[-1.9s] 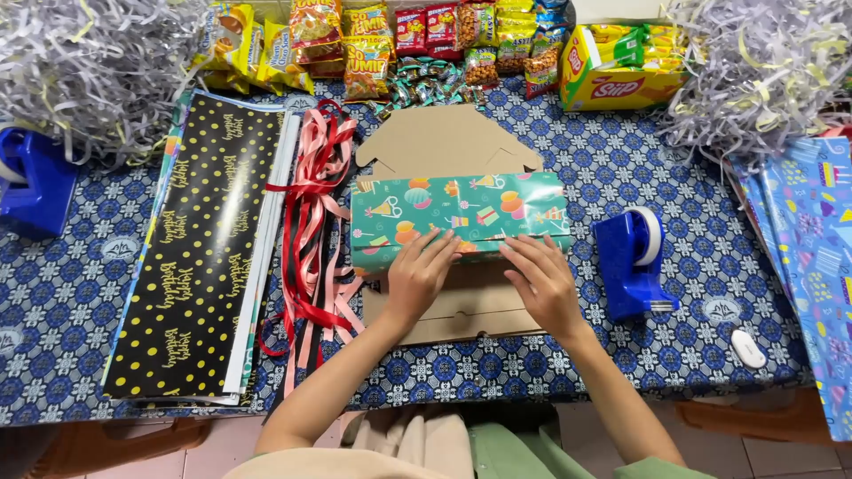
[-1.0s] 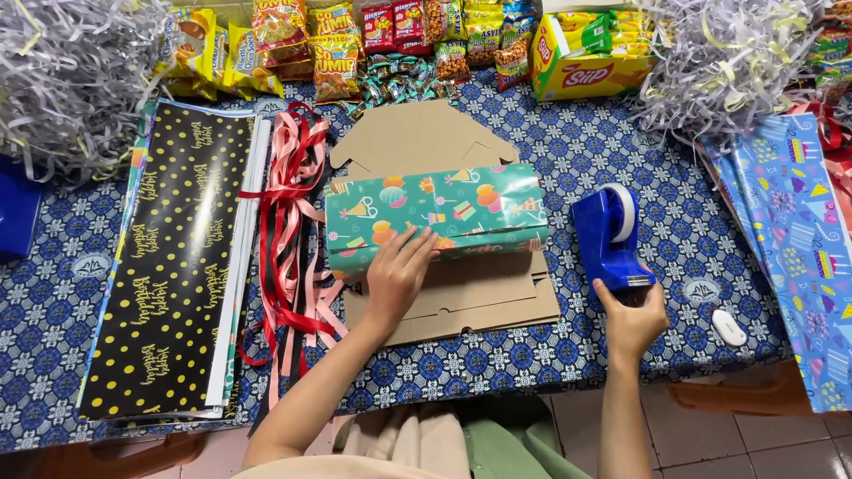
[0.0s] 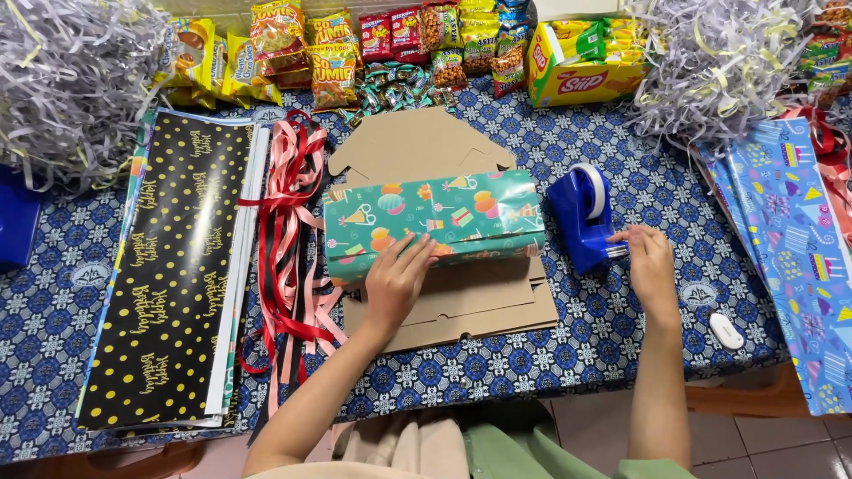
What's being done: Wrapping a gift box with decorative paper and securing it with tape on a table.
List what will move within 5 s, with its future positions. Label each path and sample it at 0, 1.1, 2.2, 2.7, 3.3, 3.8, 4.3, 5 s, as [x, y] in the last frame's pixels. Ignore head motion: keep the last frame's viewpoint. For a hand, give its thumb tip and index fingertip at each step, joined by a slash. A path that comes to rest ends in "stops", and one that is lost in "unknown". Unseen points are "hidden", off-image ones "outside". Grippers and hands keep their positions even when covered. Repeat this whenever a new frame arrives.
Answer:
small strip of white tape: hidden hidden [615, 245] [615, 266] [612, 265] [611, 264] [608, 288] [438, 231]
right hand: [634, 230]/[611, 238] [630, 234]/[623, 244] [629, 260]/[626, 264] [621, 268]/[618, 275] [615, 261]/[609, 269] [610, 263]/[607, 268] [615, 286]/[612, 290] [450, 259]/[439, 223]

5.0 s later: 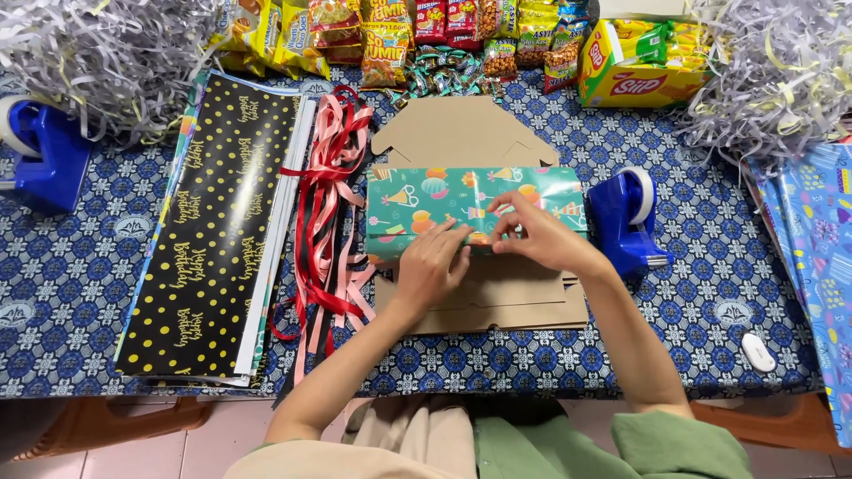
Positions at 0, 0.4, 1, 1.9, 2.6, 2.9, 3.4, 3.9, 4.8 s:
gift box in teal party-print wrapping paper: [475, 213] [473, 213] [473, 213] [475, 213] [474, 212] [474, 212] [475, 211] [474, 214] [460, 257]
small strip of white tape: [485, 220] [471, 204] [469, 203] [462, 214] [469, 209] [476, 212] hidden hidden hidden
left hand: [470, 247]/[472, 229] [451, 232]/[449, 216] [453, 240]/[453, 215] [451, 242]/[461, 232] [463, 251]/[464, 234] [468, 251]/[465, 232] [470, 255]/[467, 233] [431, 235]/[427, 199] [442, 219]/[410, 188]
right hand: [494, 248]/[487, 211] [483, 231]/[472, 208] [479, 231]/[469, 208] [476, 234]/[464, 212] [484, 231]/[479, 213] [487, 228]/[488, 216] [495, 220]/[486, 206] [510, 221]/[513, 193] [475, 215]/[480, 186]

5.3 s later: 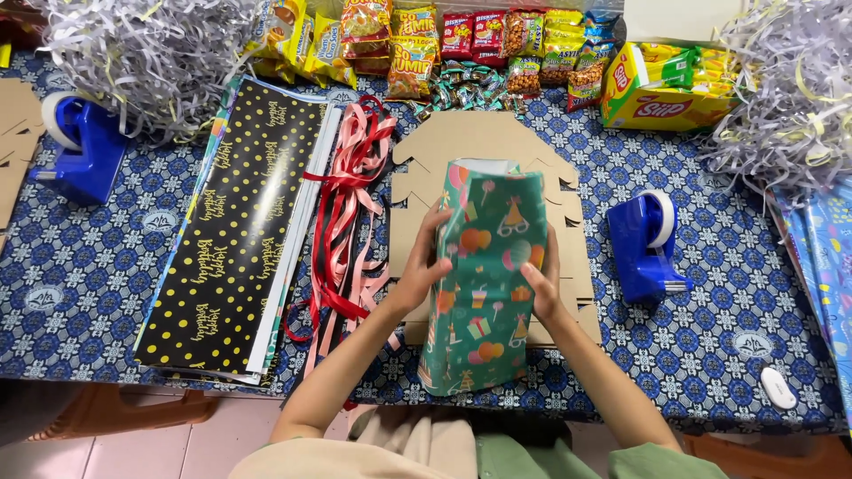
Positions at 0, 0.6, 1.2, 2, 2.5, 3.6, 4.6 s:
gift box in teal party-print wrapping paper: [485, 277] [511, 304] [515, 353] [510, 326] [511, 330] [507, 330] [501, 220]
left hand: [456, 265]/[455, 209] [459, 368]/[467, 306] [455, 395]/[478, 362] [463, 362]/[496, 334] [403, 334]/[453, 296] [475, 303]/[502, 270] [474, 225]/[466, 133]
right hand: [526, 263]/[534, 214] [548, 367]/[566, 291] [577, 393]/[545, 354] [568, 372]/[540, 341] [623, 416]/[535, 336] [518, 304]/[516, 244] [526, 247]/[543, 224]

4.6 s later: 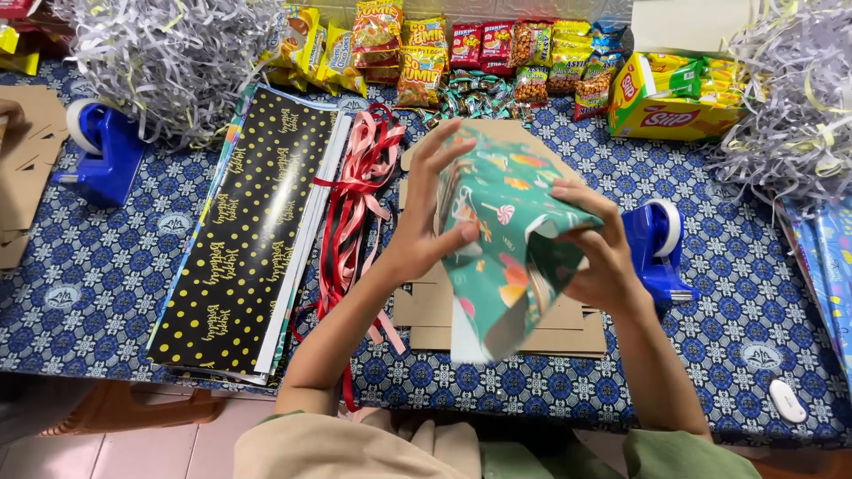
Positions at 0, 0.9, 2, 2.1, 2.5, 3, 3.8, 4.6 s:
gift box in teal party-print wrapping paper: [506, 226] [484, 186] [485, 186] [486, 186] [484, 184] [481, 179] [480, 180] [473, 171]
left hand: [479, 231]/[473, 142] [460, 214]/[456, 163] [466, 210]/[458, 158] [470, 211]/[460, 161] [473, 219]/[460, 160] [479, 215]/[461, 160] [478, 208]/[461, 172] [480, 211]/[462, 176]
right hand: [530, 254]/[548, 231] [503, 217]/[505, 205] [492, 216]/[487, 211] [494, 210]/[491, 208] [497, 213]/[499, 214] [499, 209]/[499, 214] [501, 209]/[502, 211] [503, 208]/[498, 176]

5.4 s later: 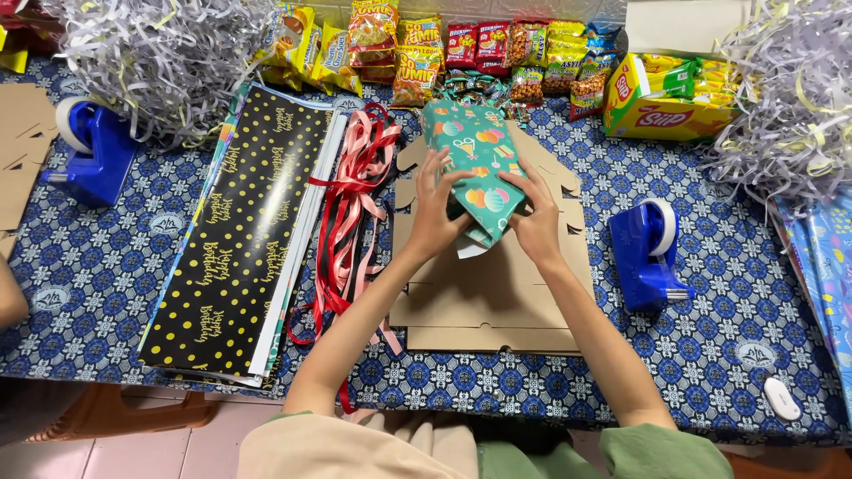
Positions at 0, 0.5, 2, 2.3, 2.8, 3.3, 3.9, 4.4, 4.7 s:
gift box in teal party-print wrapping paper: [474, 169] [478, 166] [480, 174] [478, 182] [488, 171] [487, 172] [493, 169] [490, 166] [493, 177]
left hand: [473, 212]/[473, 174] [468, 261]/[461, 213] [462, 272]/[477, 225] [474, 288]/[482, 236] [473, 211]/[459, 168] [498, 238]/[445, 153] [468, 237]/[477, 169] [473, 224]/[458, 154] [438, 229]/[445, 154]
right hand: [502, 209]/[503, 173] [509, 202]/[514, 168] [506, 193]/[502, 173] [502, 197]/[497, 178] [512, 197]/[509, 166] [491, 213]/[535, 151] [495, 220]/[566, 159] [526, 228]/[537, 156] [548, 238]/[545, 183]

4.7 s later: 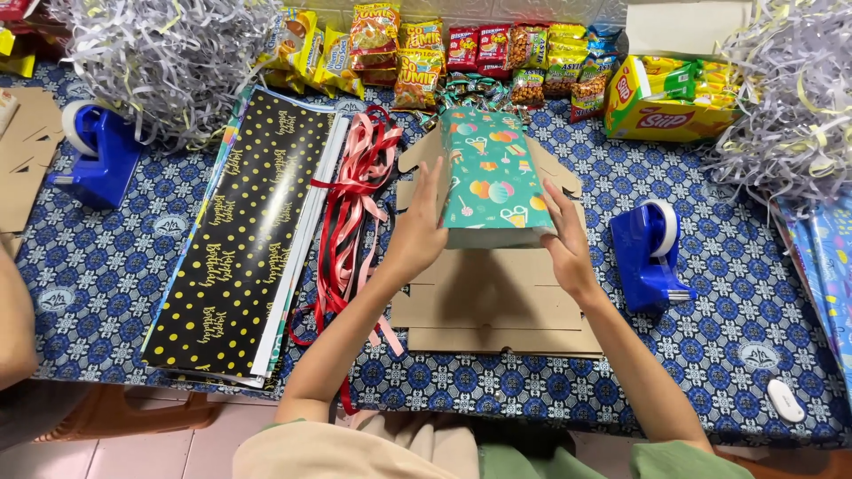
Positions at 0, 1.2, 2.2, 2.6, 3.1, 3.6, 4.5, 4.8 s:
gift box in teal party-print wrapping paper: [491, 178] [506, 165] [485, 222] [484, 263] [484, 275] [486, 276] [468, 314] [472, 320]
left hand: [438, 231]/[444, 156] [464, 208]/[450, 175] [430, 183]/[431, 155] [468, 214]/[452, 187] [460, 223]/[450, 188] [465, 225]/[451, 190] [458, 205]/[459, 196] [474, 220]/[453, 206]
right hand: [547, 239]/[543, 185] [515, 200]/[541, 171] [526, 192]/[554, 143] [511, 203]/[526, 171] [504, 217]/[512, 171] [461, 258]/[474, 209] [452, 265]/[466, 227] [465, 271]/[469, 249]

